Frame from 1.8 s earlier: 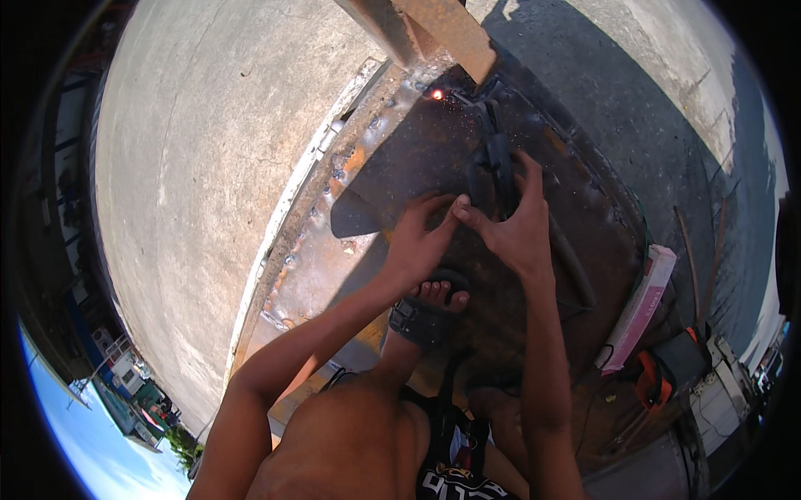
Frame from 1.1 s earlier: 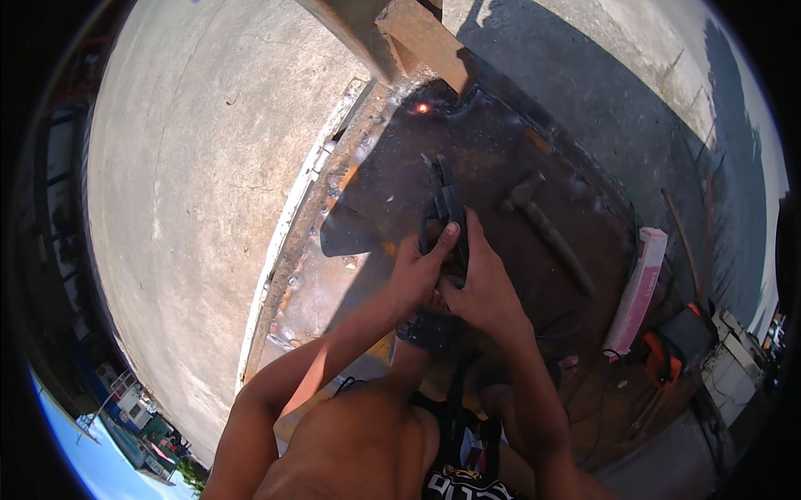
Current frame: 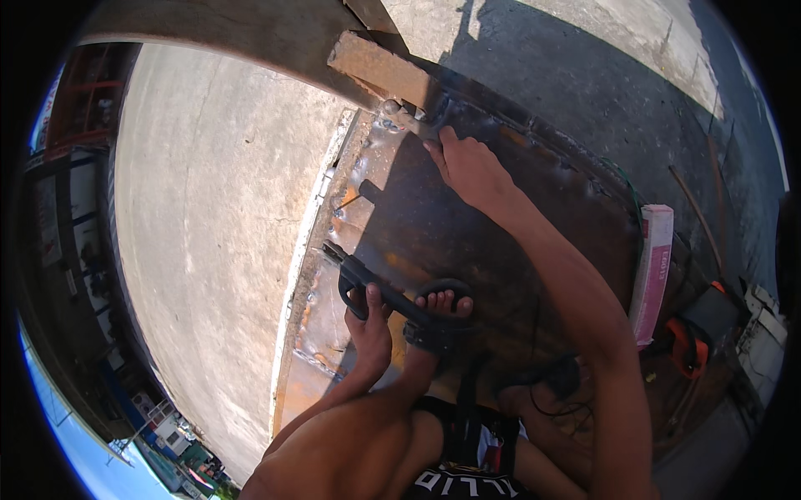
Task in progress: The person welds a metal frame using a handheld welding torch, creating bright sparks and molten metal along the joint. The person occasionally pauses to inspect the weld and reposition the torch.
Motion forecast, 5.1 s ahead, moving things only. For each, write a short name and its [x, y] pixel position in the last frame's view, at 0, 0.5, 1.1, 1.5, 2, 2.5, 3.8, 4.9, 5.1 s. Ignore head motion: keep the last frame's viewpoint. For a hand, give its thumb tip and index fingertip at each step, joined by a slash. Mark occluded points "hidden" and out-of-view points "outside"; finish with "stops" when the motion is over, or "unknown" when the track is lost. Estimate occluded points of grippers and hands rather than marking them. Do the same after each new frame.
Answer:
black welding electrode holder: [364, 279] [364, 275] [366, 268] [370, 272] [377, 264] [417, 228] [444, 159] stops
hammer: [448, 141] [427, 152] [414, 151] [419, 153] [457, 148] [551, 223] stops
left hand: [369, 288]/[379, 280] [373, 287]/[381, 280] [376, 281]/[384, 275] [379, 279]/[388, 274] [387, 278]/[397, 277] [436, 237]/[436, 252] [432, 189]/[441, 189] stops
right hand: [428, 150]/[448, 146] [410, 158]/[436, 158] [390, 150]/[417, 154] [392, 145]/[420, 154] [418, 142]/[447, 145] [499, 230]/[508, 207] [455, 184]/[460, 156] stops

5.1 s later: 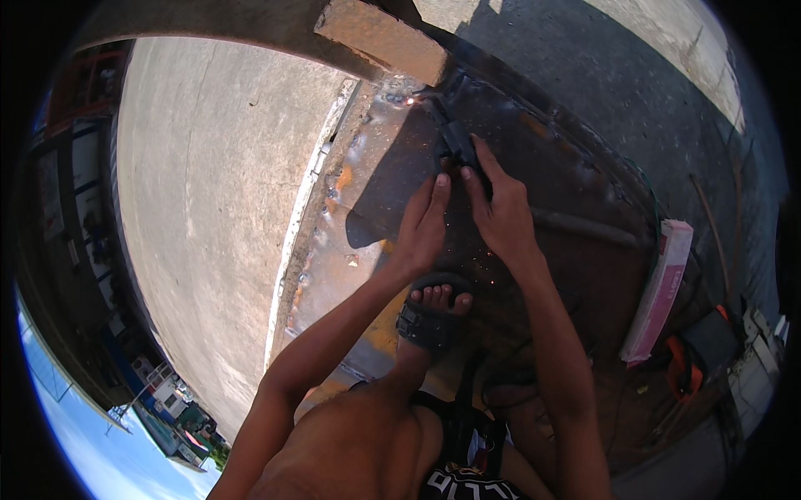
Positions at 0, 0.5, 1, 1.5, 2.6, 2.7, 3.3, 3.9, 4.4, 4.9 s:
black welding electrode holder: [454, 140] [452, 140] [452, 143] [453, 143] [438, 176] stops
left hand: [441, 176]/[449, 168] [440, 176]/[449, 167] [439, 175]/[449, 167] [438, 174]/[452, 166] [434, 205]/[418, 178] [434, 205]/[418, 178] [432, 204]/[415, 179] [433, 204]/[418, 176] [424, 207]/[418, 180] [422, 210]/[417, 184]
right hand: [465, 171]/[474, 137] [462, 171]/[472, 137] [462, 170]/[471, 138] [462, 170]/[470, 139] [450, 199]/[453, 156] [449, 199]/[453, 156] [447, 194]/[453, 151] [447, 193]/[452, 151] [443, 197]/[452, 155] [445, 199]/[456, 158]

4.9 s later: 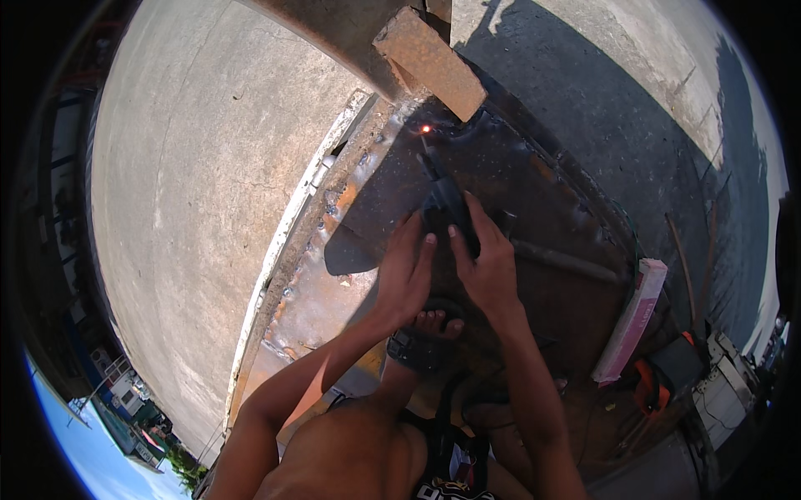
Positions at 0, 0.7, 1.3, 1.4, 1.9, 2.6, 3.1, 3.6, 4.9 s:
black welding electrode holder: [447, 204] [469, 198] [476, 181] [475, 181] [471, 176] [464, 175] [463, 175] [462, 175] [469, 180]
left hand: [428, 238]/[423, 210] [447, 237]/[437, 202] [463, 231]/[443, 190] [462, 230]/[442, 191] [460, 219]/[432, 178] [458, 217]/[431, 179] [456, 217]/[429, 178] [458, 219]/[432, 179] [466, 233]/[435, 191]
right hand: [453, 230]/[469, 191] [477, 222]/[490, 191] [485, 213]/[497, 175] [482, 212]/[494, 176] [479, 200]/[489, 168] stops

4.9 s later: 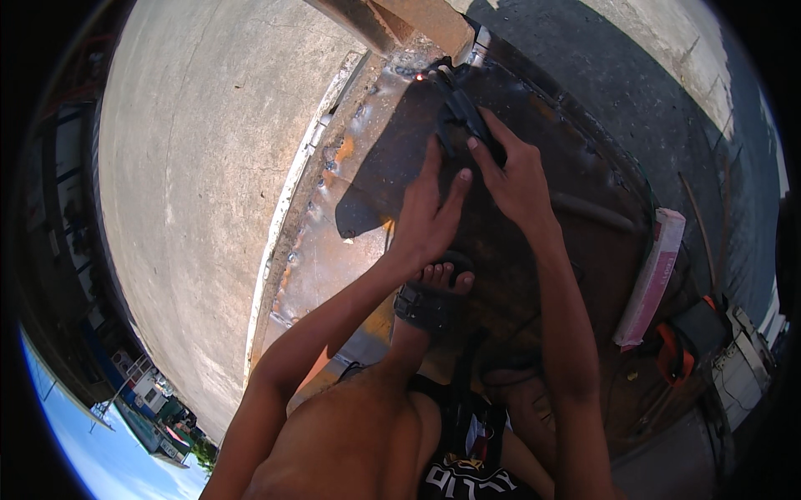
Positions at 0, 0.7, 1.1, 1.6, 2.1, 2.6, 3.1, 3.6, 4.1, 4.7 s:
black welding electrode holder: [464, 120] [500, 126] [467, 131] [457, 117] [459, 111] [453, 117] [456, 118] [455, 118] [453, 118] [451, 125]
left hand: [466, 173]/[431, 136] [477, 160]/[467, 136] [432, 145]/[436, 125] [422, 129]/[423, 113] [426, 126]/[426, 110] unknown
right hand: [473, 141]/[480, 109] [501, 154]/[510, 131] [463, 152]/[469, 138] [450, 137]/[456, 123] [454, 133]/[460, 120] [448, 138]/[454, 128] [449, 138]/[454, 126] [449, 138]/[454, 125] [449, 139]/[456, 125] [445, 146]/[445, 136]

